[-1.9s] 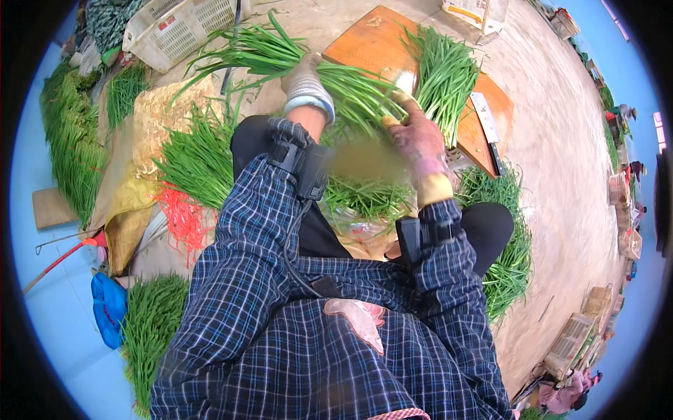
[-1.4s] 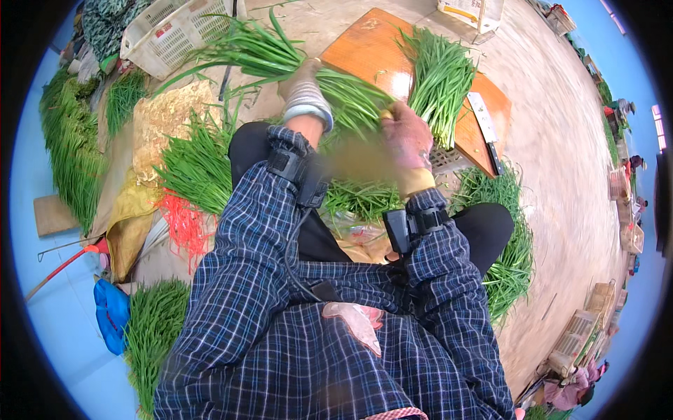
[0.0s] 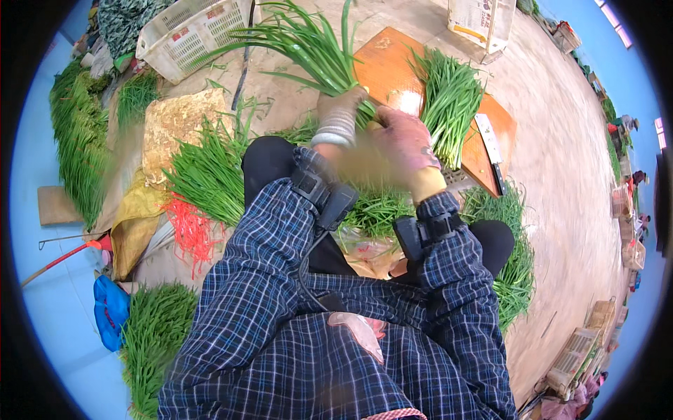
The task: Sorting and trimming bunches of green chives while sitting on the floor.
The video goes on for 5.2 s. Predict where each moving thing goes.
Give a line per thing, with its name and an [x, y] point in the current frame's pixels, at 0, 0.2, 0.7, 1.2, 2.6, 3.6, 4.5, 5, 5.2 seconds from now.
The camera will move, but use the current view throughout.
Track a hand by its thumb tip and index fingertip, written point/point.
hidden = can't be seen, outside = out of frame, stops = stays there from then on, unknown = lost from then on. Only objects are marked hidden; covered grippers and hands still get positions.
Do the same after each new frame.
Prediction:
handful of green chives: [339, 84] [340, 87] [341, 84] [372, 124] [318, 88] [328, 93] [329, 88] [322, 86] [314, 84]
left hand: [363, 85]/[346, 78] [358, 82]/[340, 80] [368, 90]/[357, 90] [369, 86]/[382, 100] [310, 58]/[315, 63] [337, 72]/[323, 81] [335, 69]/[330, 70] [316, 61]/[321, 63] [295, 57]/[302, 59]
right hand: [373, 119]/[380, 118] [393, 154]/[394, 158] [365, 150]/[397, 108] [382, 141]/[372, 131] [426, 184]/[430, 172] [403, 126]/[406, 120] [397, 150]/[409, 135] [410, 225]/[412, 224] [430, 222]/[430, 220]

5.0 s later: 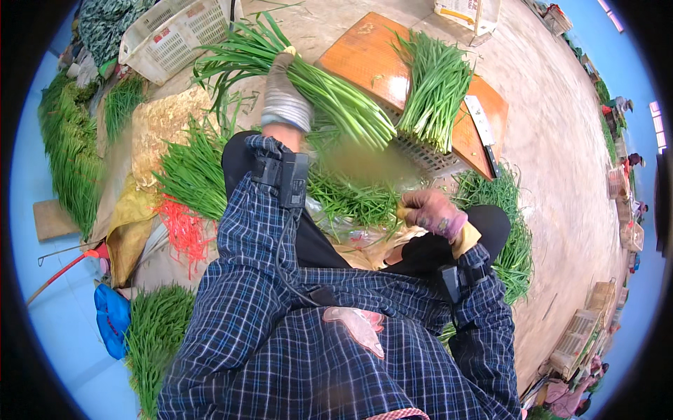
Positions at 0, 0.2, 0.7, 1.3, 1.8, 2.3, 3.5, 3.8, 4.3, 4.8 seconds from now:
handful of green chives: [301, 76] [292, 75] [253, 62] [372, 90] [349, 96] [381, 26] [434, 82] [436, 83] [437, 81] [437, 76]
left hand: [293, 51]/[299, 52] [271, 49]/[279, 50] [214, 37]/[239, 16] [367, 88]/[382, 86] [365, 123]/[364, 127] [402, 45]/[394, 31] [429, 89]/[405, 72] [430, 95]/[419, 78] [425, 96]/[414, 84] [422, 95]/[413, 86]
right hand: [400, 213]/[403, 212] [421, 209]/[421, 207] [403, 182]/[410, 155] [364, 138]/[374, 133] [348, 161]/[357, 154] [371, 66]/[388, 45] [437, 108]/[449, 107] [438, 111]/[445, 111] [441, 113]/[443, 119] [440, 109]/[445, 109]

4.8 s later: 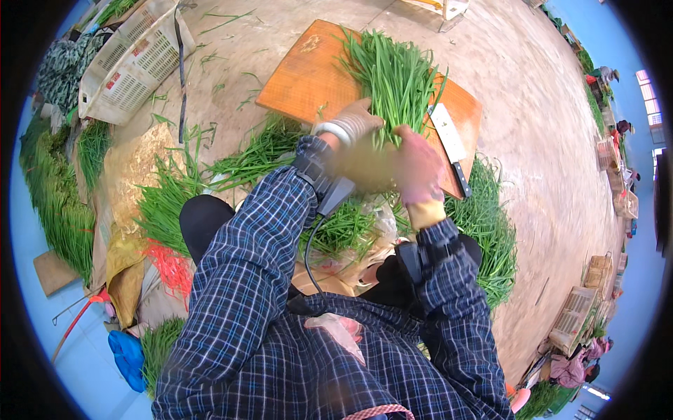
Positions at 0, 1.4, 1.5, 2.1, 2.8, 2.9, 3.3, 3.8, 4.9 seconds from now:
left hand: [380, 118]/[372, 105] [384, 116]/[375, 108] [382, 115]/[374, 107] [375, 113]/[368, 100] [383, 119]/[372, 98] [381, 118]/[372, 98] [373, 114]/[364, 92] [373, 116]/[363, 95] [406, 120]/[357, 77]
right hand: [397, 141]/[403, 138] [371, 170]/[380, 167] [366, 185]/[375, 182] [391, 138]/[397, 130] [367, 208]/[367, 203] [374, 184]/[376, 177] [372, 174]/[376, 168] [366, 174]/[363, 174] [396, 146]/[396, 137]

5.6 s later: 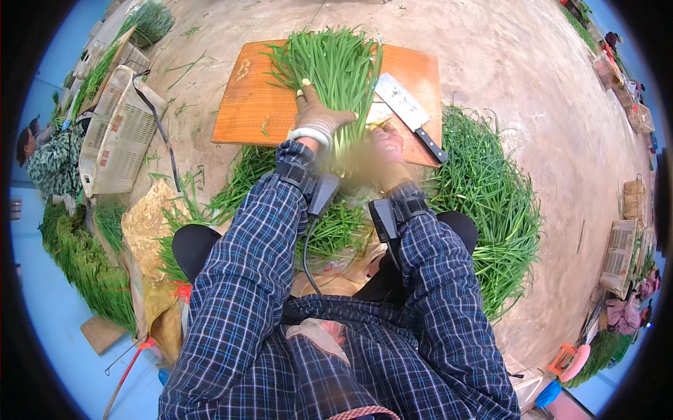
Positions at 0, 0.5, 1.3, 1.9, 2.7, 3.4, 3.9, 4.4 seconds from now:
handful of green chives: [341, 94] [317, 101] [304, 108] [305, 118] [285, 115] stops
left hand: [351, 112]/[302, 79] [338, 124]/[296, 88] [313, 118]/[295, 107] [302, 113]/[268, 109] [165, 299]/[164, 295] [216, 330]/[221, 335] [220, 308]/[226, 309] [216, 302]/[219, 305]
right hand: [363, 132]/[363, 123] [334, 165]/[330, 159] [317, 131]/[322, 114] [341, 126]/[354, 118] [368, 160]/[363, 156] [377, 157]/[371, 154] [327, 182]/[324, 180] [320, 186]/[319, 183]

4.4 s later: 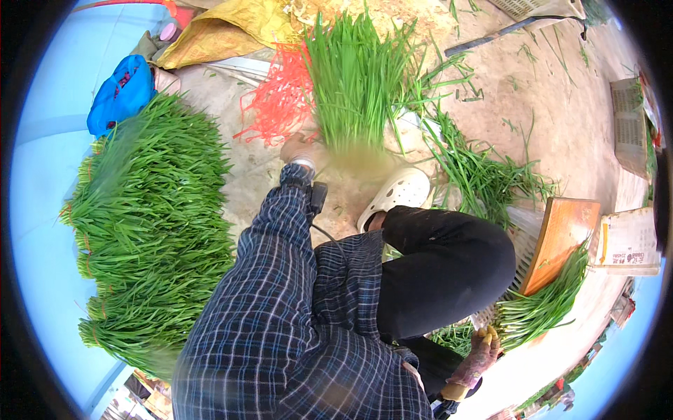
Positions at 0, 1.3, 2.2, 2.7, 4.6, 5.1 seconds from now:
red plastic tying string: [308, 139] [535, 319] [504, 316] [472, 301] [508, 248] [503, 246]
left hand: [314, 136]/[308, 138] [515, 321]/[523, 315] [494, 310]/[496, 308] [474, 279]/[469, 275] [508, 260]/[508, 249] [508, 260]/[506, 252]
right hand: [491, 333]/[490, 325] [519, 327]/[523, 320] [486, 311]/[490, 306] [478, 326]/[478, 322] [480, 245]/[488, 249] [477, 240]/[483, 237]

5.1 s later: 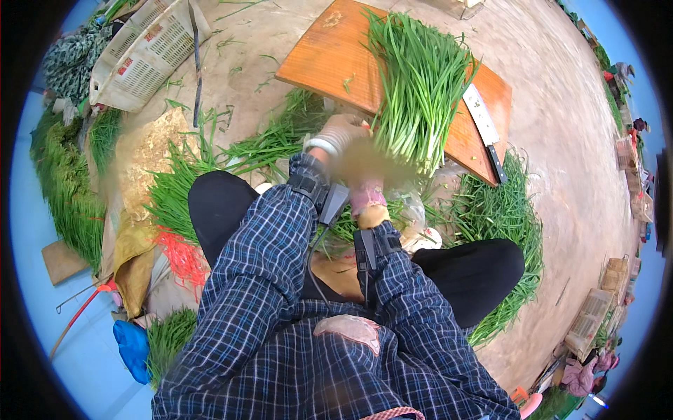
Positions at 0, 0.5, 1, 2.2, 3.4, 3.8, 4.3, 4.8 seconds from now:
handful of green chives: [419, 92] [419, 92] [419, 92] [419, 92] [419, 92] [416, 74] [436, 92] [441, 93]
red plastic tying string: [366, 125] [345, 104] [361, 105] hidden [339, 151] hidden hidden hidden
single green chive stalk: hidden [364, 93] [362, 83] [364, 65] [360, 71] hidden hidden hidden
left hand: [371, 128]/[366, 126] [353, 109]/[350, 105] [346, 109]/[350, 104] [347, 123]/[345, 122] [326, 142]/[329, 144] [369, 76]/[365, 77] [382, 89]/[374, 87] [389, 94]/[389, 93]
right hand: [353, 153]/[356, 143] [354, 173]/[350, 170] [354, 139]/[350, 130] [366, 131]/[371, 109] [419, 183]/[419, 186] [436, 120]/[439, 116] [449, 133]/[450, 131] [437, 127]/[439, 123]

